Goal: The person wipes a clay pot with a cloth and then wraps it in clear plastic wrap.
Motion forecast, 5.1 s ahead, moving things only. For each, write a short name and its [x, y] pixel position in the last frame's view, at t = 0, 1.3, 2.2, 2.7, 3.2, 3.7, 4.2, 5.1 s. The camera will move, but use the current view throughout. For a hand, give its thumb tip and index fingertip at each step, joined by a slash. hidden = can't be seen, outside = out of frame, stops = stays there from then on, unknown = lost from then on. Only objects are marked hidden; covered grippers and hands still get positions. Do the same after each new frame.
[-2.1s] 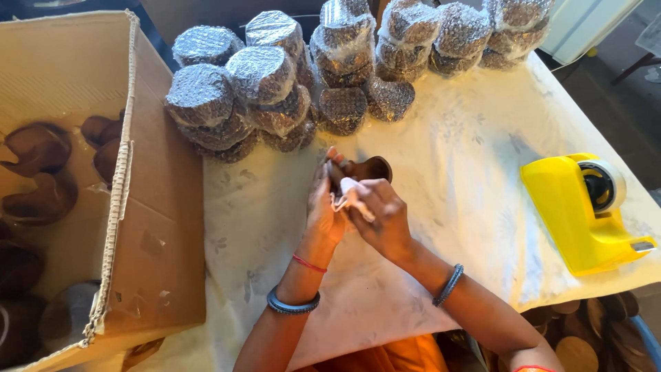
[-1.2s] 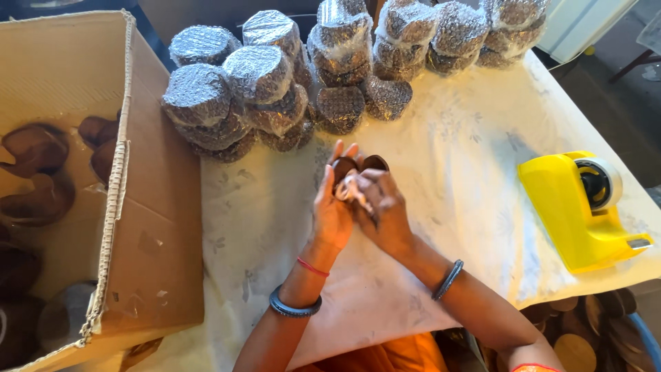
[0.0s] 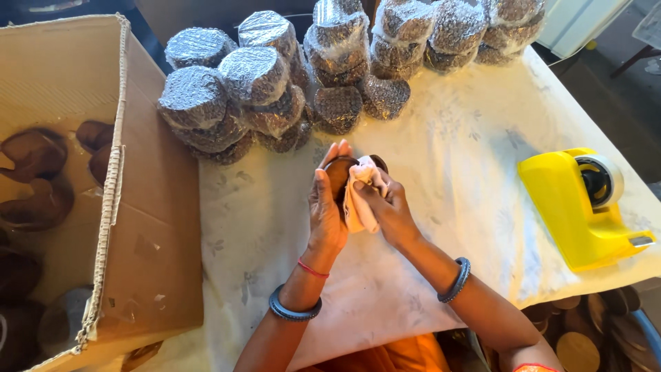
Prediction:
pale pink cloth: [360, 194] [370, 189] [354, 186] [352, 194] [348, 203] [344, 210] [376, 184] [350, 195]
round brown discs: [340, 176] [355, 167] [347, 192] [348, 173] [349, 183] [344, 182] [344, 182] [338, 184]
left hand: [321, 173]/[337, 146] [337, 175]/[334, 166] [327, 168]/[359, 155] [329, 169]/[362, 155] [321, 172]/[354, 153] [316, 169]/[347, 149] [320, 167]/[337, 152] [312, 165]/[344, 145]
right hand: [359, 182]/[354, 173] [366, 178]/[365, 162] [363, 199]/[353, 175] [358, 204]/[348, 183] [352, 213]/[341, 194] [347, 220]/[336, 199] [373, 176]/[372, 166] [355, 210]/[350, 180]

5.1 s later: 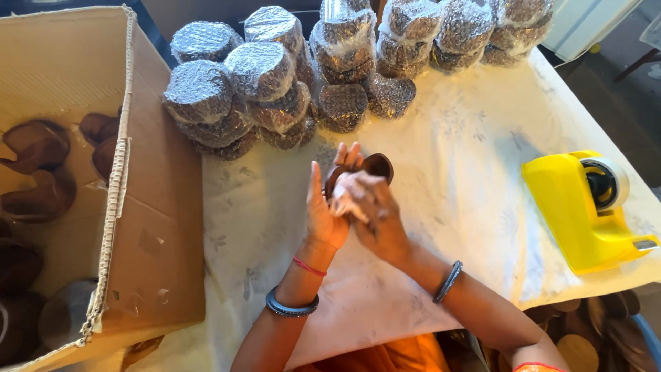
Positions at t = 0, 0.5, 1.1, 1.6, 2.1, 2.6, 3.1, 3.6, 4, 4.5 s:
pale pink cloth: [351, 194] [369, 175] [342, 210] [353, 205] [350, 209] [366, 188] [399, 165] [422, 148] [418, 143] [427, 146]
round brown discs: [340, 183] [356, 196] [337, 182] [357, 177] [355, 178] [346, 173] [322, 175] [373, 160] [373, 165] [365, 170]
left hand: [314, 164]/[346, 144] [353, 175]/[359, 149] [308, 163]/[328, 146] [340, 167]/[367, 154] [334, 167]/[359, 150] [335, 168]/[344, 140] [318, 159]/[322, 147] [365, 148]/[368, 138] [368, 157]/[376, 153] [376, 185]/[345, 141]
right hand: [357, 209]/[352, 179] [370, 185]/[370, 161] [345, 217]/[340, 193] [354, 209]/[347, 188] [357, 215]/[345, 188] [369, 179]/[368, 166] [402, 162]/[408, 154] [426, 146]/[435, 132] [420, 144]/[428, 131] [429, 139]/[440, 130]

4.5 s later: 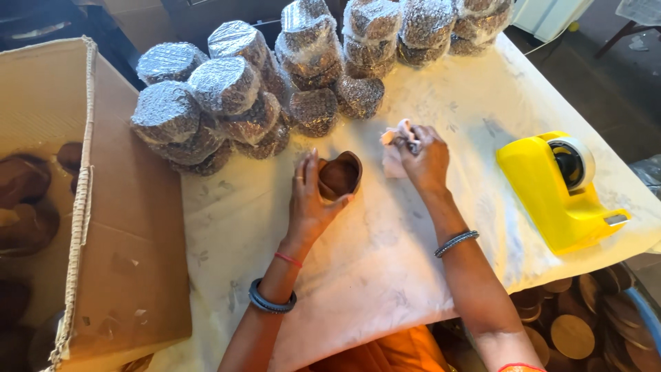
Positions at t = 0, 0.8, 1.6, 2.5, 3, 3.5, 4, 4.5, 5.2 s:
pale pink cloth: [397, 147] [440, 162] [456, 164] stops
brown notched clay pot: [338, 177] [330, 189] [316, 194] [322, 188] [326, 173] [326, 166] [339, 160] [338, 153] [316, 192]
round brown discs: [336, 178] [330, 189] [315, 193] [322, 189] [325, 174] [324, 168] [337, 162] [336, 157] [266, 239]
left hand: [348, 192]/[312, 152] [337, 212]/[319, 164] [326, 215]/[295, 170] outside outside outside outside outside outside
right hand: [399, 140]/[409, 130] [426, 136]/[456, 108] [338, 178]/[337, 166] [345, 172]/[349, 168] [347, 160]/[355, 166] [345, 153]/[352, 153] [357, 147]/[361, 151] [358, 143]/[364, 149] outside

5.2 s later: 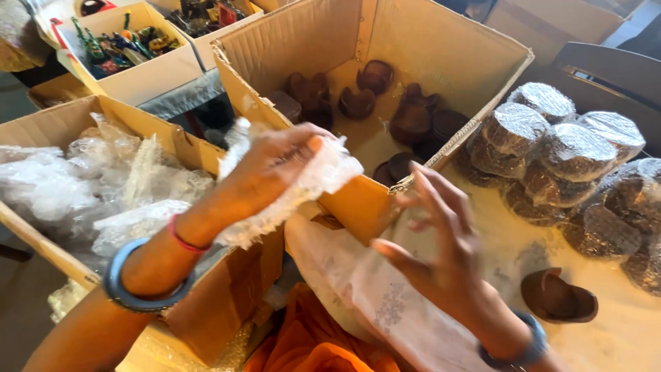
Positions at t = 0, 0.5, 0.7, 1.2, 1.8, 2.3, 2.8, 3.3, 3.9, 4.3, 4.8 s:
brown notched clay pot: [558, 297] [558, 297] [558, 297] [558, 297] [558, 297] [558, 297] [558, 297] [558, 297] [558, 297] [558, 297] [563, 315]
clear bubble wrap sheet: [294, 181] [368, 214] [390, 229] [456, 262] [519, 298] [524, 313] [521, 318] [544, 323] [540, 316] [526, 309] [533, 316]
left hand: [322, 144]/[334, 148] [277, 222]/[282, 159] [260, 249]/[255, 199] [452, 295]/[447, 221] [485, 234]/[485, 245] [476, 241]/[481, 251] [504, 261]/[518, 234] [517, 334]/[546, 278] [503, 339]/[502, 329] [483, 349]/[486, 341] [545, 337]/[572, 293]
right hand: [376, 243]/[416, 178] [451, 225]/[450, 213] [463, 257]/[463, 247] [525, 320]/[511, 309] [592, 367]/[584, 358] [631, 371]/[621, 365] outside/[620, 367] outside outside [569, 324]/[568, 311] [582, 333]/[581, 332]

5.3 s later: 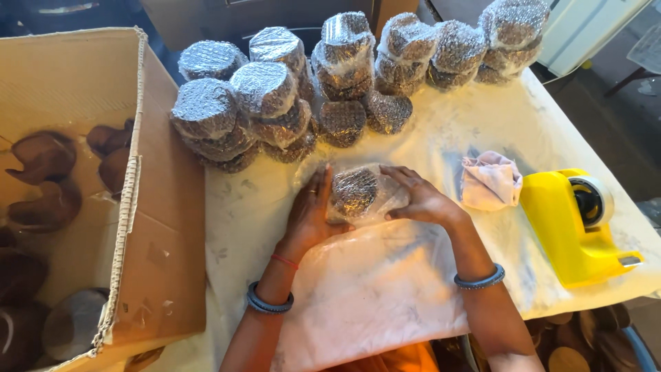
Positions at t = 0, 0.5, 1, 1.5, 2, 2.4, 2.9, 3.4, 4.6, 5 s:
brown notched clay pot: [353, 192] [354, 190] [359, 191] [359, 191] [358, 193] [358, 191] [358, 194] [353, 193] [369, 212] [364, 198]
clear bubble wrap sheet: [360, 193] [370, 194] [376, 193] [382, 184] [384, 185] [379, 186] [382, 185] [356, 195] [362, 203] [358, 195]
left hand: [354, 231]/[326, 163] [343, 185]/[331, 165] [369, 215]/[352, 161] [367, 216]/[354, 161] [366, 217]/[354, 163] [367, 217]/[354, 161] [367, 220]/[354, 163] [366, 218]/[334, 162] [320, 190]/[326, 203] [333, 218]/[302, 172]
right hand: [388, 218]/[382, 166] [402, 190]/[398, 176] [414, 199]/[417, 188] [432, 173]/[429, 178] [458, 160]/[465, 149] [404, 192]/[418, 189] [453, 182]/[454, 172] [361, 171]/[349, 157] [391, 180]/[384, 199] [404, 211]/[409, 178]

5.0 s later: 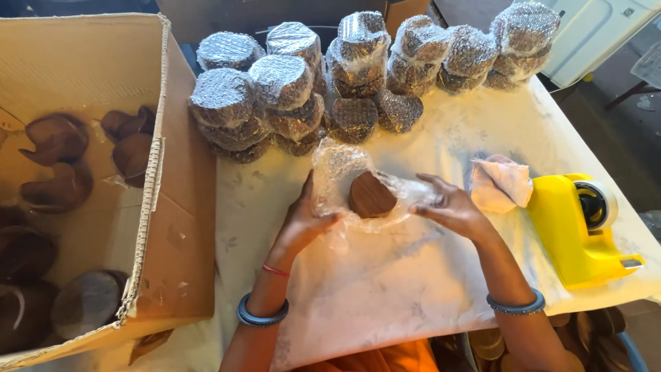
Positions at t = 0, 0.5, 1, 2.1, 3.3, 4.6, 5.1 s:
brown notched clay pot: [372, 195] [373, 195] [373, 195] [371, 188] [352, 189] [367, 190] [370, 191]
clear bubble wrap sheet: [367, 191] [390, 192] [388, 192] [387, 184] [364, 191] [371, 191] [366, 185]
left hand: [341, 213]/[311, 168] [342, 207]/[326, 189] [358, 222]/[356, 220] [373, 211]/[362, 198] [356, 196]/[347, 196] [371, 215]/[359, 204] [367, 218]/[362, 219]
right hand: [410, 209]/[416, 178] [448, 202]/[448, 194] [388, 231]/[384, 218] [379, 205]/[383, 202] [360, 209]/[352, 190] [382, 194]/[379, 171] [374, 215]/[369, 183]

